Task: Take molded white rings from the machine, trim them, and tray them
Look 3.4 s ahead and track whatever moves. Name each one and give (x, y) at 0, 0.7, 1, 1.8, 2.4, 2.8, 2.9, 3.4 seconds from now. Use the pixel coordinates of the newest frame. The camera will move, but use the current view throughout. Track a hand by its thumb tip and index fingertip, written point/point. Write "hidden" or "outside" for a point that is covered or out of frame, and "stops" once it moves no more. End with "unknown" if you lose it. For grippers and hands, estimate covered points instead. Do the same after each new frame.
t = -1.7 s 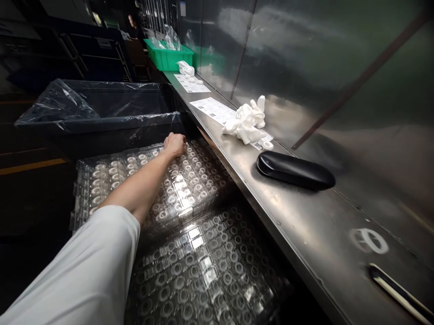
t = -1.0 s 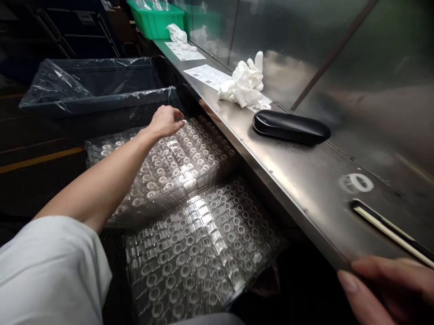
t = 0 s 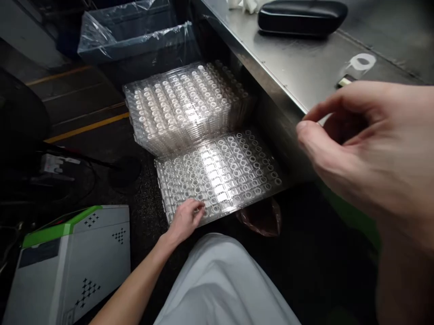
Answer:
left hand: (204, 208)/(205, 209) (230, 175)/(231, 172) (235, 181)/(237, 178) (243, 178)/(244, 175) (246, 176)/(244, 175) (247, 173)/(246, 176) (248, 174)/(247, 176) (278, 181)/(275, 185)

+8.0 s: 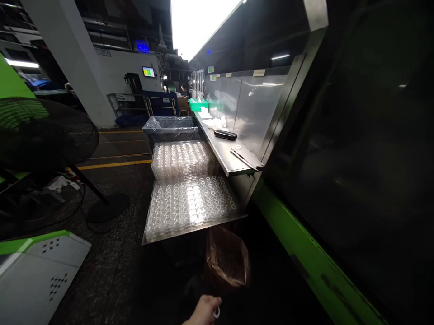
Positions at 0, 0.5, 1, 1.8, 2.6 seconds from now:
white plastic ring: (216, 313) (224, 277) (231, 249) hidden (223, 243)
left hand: (221, 296)/(216, 310) (234, 262)/(223, 275) (238, 235)/(229, 248) (236, 234)/(231, 247) (236, 230)/(232, 235)

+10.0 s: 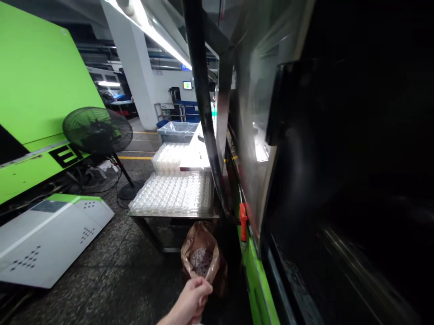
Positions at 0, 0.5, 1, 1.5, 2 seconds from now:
white plastic ring: hidden hidden hidden (196, 151) (187, 157)
left hand: (212, 288)/(206, 289) (194, 247)/(193, 249) (180, 220)/(179, 226) (153, 216)/(153, 230) (171, 212)/(169, 224)

